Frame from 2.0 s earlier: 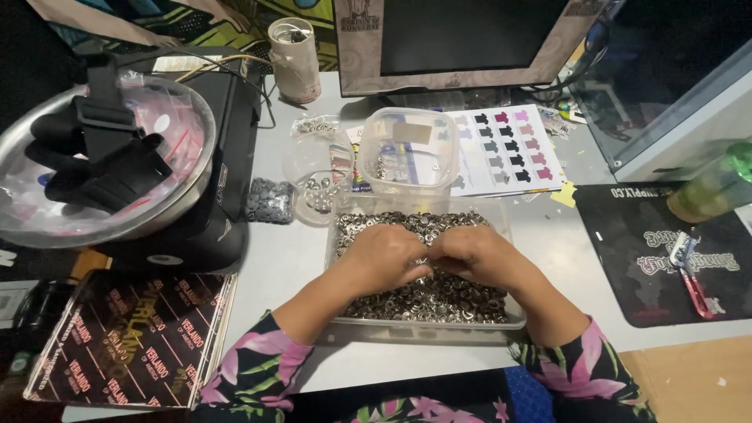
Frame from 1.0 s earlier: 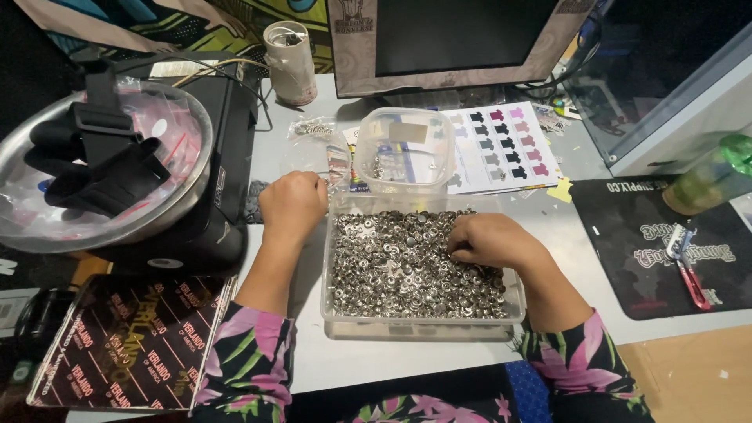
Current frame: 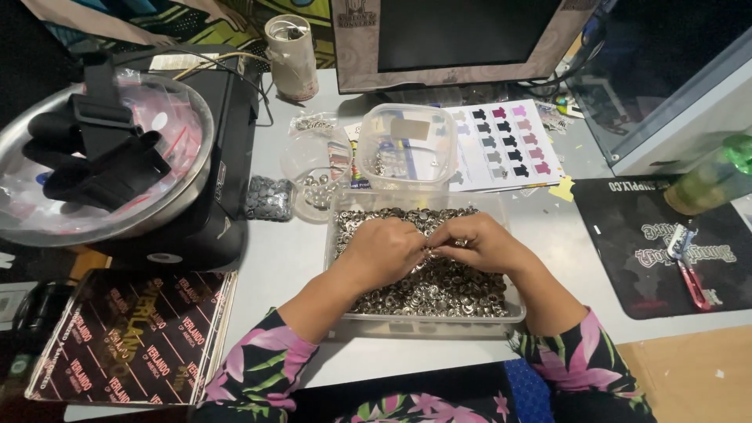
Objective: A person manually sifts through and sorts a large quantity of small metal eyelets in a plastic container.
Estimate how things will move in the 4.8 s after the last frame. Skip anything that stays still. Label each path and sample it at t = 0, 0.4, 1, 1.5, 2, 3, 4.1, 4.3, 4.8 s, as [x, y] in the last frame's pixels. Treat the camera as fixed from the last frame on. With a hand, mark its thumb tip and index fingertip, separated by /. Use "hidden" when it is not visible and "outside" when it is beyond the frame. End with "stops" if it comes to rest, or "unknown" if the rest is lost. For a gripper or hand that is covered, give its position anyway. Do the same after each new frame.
left hand: [421, 247]/[416, 247] [341, 181]/[337, 180] [320, 180]/[315, 179] [429, 257]/[421, 246] [427, 256]/[415, 251] [312, 176]/[310, 181] [382, 278]/[388, 274] [390, 269]/[397, 269] [420, 270]/[415, 263]
right hand: [432, 250]/[426, 248] [444, 276]/[444, 265] [445, 269]/[440, 267] [438, 252]/[431, 250] [439, 252]/[431, 250] [459, 303]/[430, 279] [440, 278]/[435, 273] [448, 284]/[439, 279] [430, 264]/[427, 263]

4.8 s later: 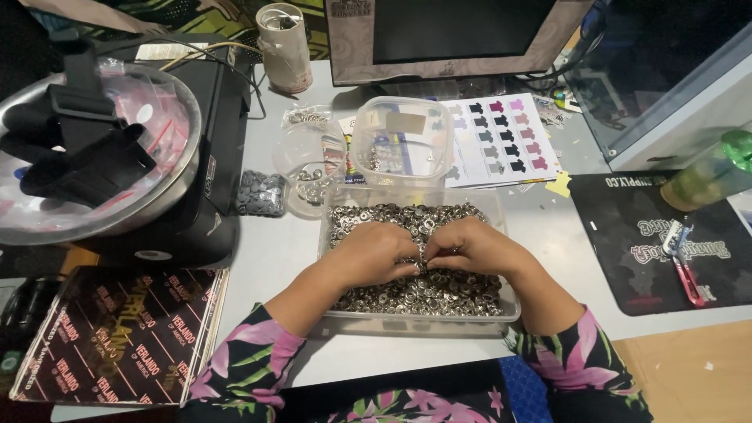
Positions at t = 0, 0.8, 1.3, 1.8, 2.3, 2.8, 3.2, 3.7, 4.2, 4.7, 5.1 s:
pile of small metal eyelets: [416, 277] [411, 261] [411, 261] [414, 265] [414, 264] [412, 260] [413, 261] [411, 260] [416, 268] [416, 270] [411, 260]
left hand: [416, 267]/[411, 260] [357, 182]/[356, 184] [306, 171]/[301, 170] [409, 236]/[405, 229] [406, 220]/[404, 221] [307, 156]/[303, 164] [310, 167]/[307, 176] [347, 168]/[333, 169] [421, 248]/[415, 235] [420, 245]/[418, 241] [345, 171]/[345, 170]
right hand: [426, 261]/[424, 260] [439, 281]/[438, 272] [438, 264]/[428, 262] [435, 242]/[430, 240] [441, 238]/[434, 234] [448, 254]/[444, 251] [448, 246]/[437, 244] [440, 223]/[436, 220] [434, 245]/[424, 245] [431, 252]/[420, 248] [444, 245]/[422, 227]

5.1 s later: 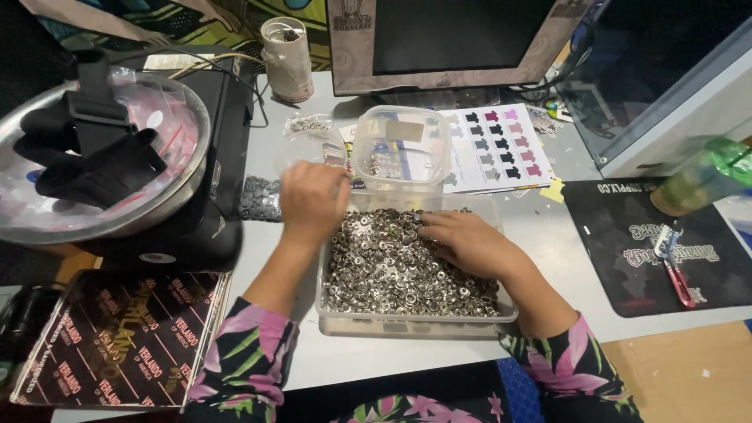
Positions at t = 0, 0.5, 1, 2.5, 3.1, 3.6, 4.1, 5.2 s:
left hand: [346, 178]/[346, 178] [315, 177]/[316, 178] [317, 179]/[316, 180] [408, 236]/[405, 236] [417, 252]/[411, 249] [315, 170]/[312, 170] [307, 176]/[307, 180] [423, 251]/[411, 248]
right hand: [442, 250]/[421, 232] [446, 271]/[440, 271] [440, 245]/[434, 237] [439, 253]/[432, 253] [429, 255]/[417, 250] [445, 245]/[440, 240] [441, 255]/[432, 242] [424, 257]/[420, 254]

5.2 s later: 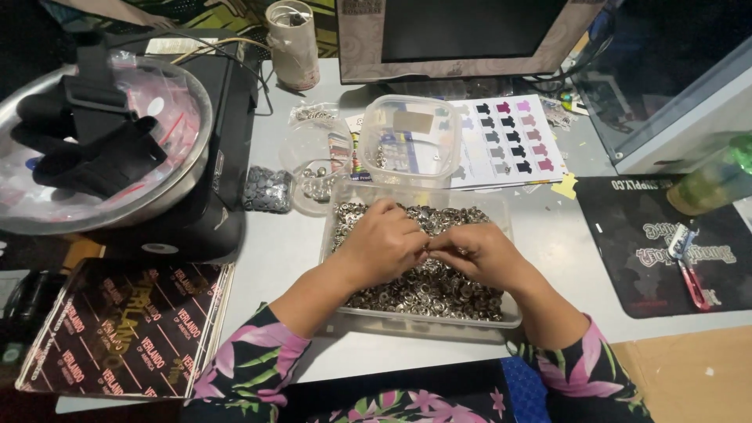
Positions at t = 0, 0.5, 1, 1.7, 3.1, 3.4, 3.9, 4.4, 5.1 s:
pile of small metal eyelets: [419, 275] [420, 266] [413, 264] stops
left hand: [431, 248]/[418, 244] [409, 229]/[403, 227] [337, 167]/[335, 167] [314, 169]/[310, 167] [386, 199]/[379, 203] [322, 162]/[319, 165] [318, 168]/[317, 169] [352, 179]/[351, 174] [353, 177]/[348, 177]
right hand: [432, 254]/[428, 251] [435, 236]/[431, 233] [438, 249]/[436, 240] [443, 242]/[436, 235] [411, 217]/[406, 211] [415, 221]/[412, 217] [415, 222]/[414, 221] [400, 219]/[400, 213] [394, 212]/[388, 213]

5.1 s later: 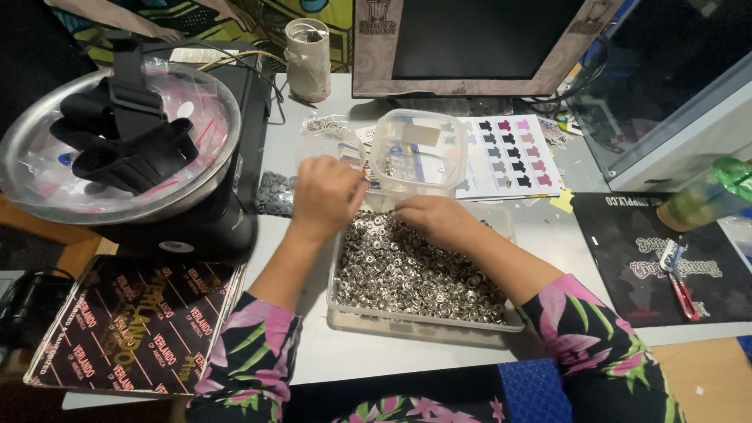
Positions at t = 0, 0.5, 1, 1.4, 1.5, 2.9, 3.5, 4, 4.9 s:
left hand: [367, 183]/[362, 183] [330, 173]/[326, 172] [332, 174]/[327, 173] [348, 175]/[344, 176] [363, 181]/[359, 183] [327, 174]/[324, 175] [326, 175]/[326, 177] [387, 229]/[381, 212] [333, 168]/[323, 164]
right hand: [403, 219]/[397, 219] [394, 231]/[390, 230] [396, 234]/[405, 234] [399, 229]/[406, 230] [400, 230]/[407, 230] [401, 230]/[402, 234] [403, 228]/[403, 232] [401, 224]/[395, 224] [371, 224]/[373, 222]

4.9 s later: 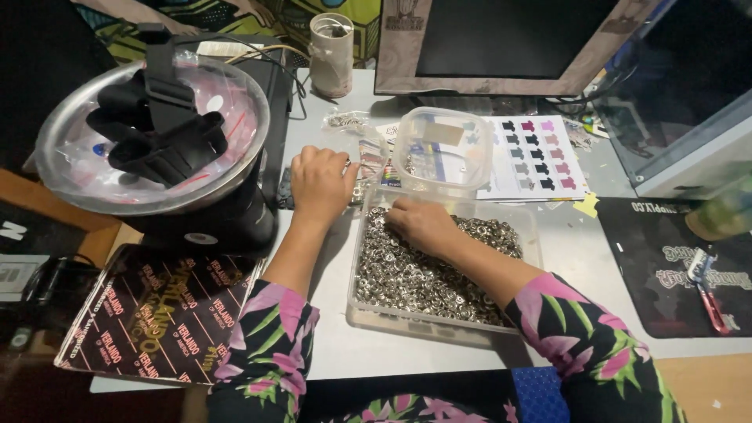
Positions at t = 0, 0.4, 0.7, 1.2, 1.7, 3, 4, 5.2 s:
left hand: [356, 165]/[346, 161] [358, 167]/[347, 163] [360, 167]/[347, 163] [361, 170]/[348, 166] [362, 172]/[351, 167] [384, 251]/[388, 252] [385, 216]/[390, 225] [386, 223]/[389, 230]
right hand: [390, 223]/[392, 221] [392, 224]/[398, 224] [396, 223]/[400, 224] [448, 169]/[444, 167] [434, 182]/[430, 183] [429, 252]/[433, 245] [407, 259]/[403, 260] [416, 249]/[414, 248]

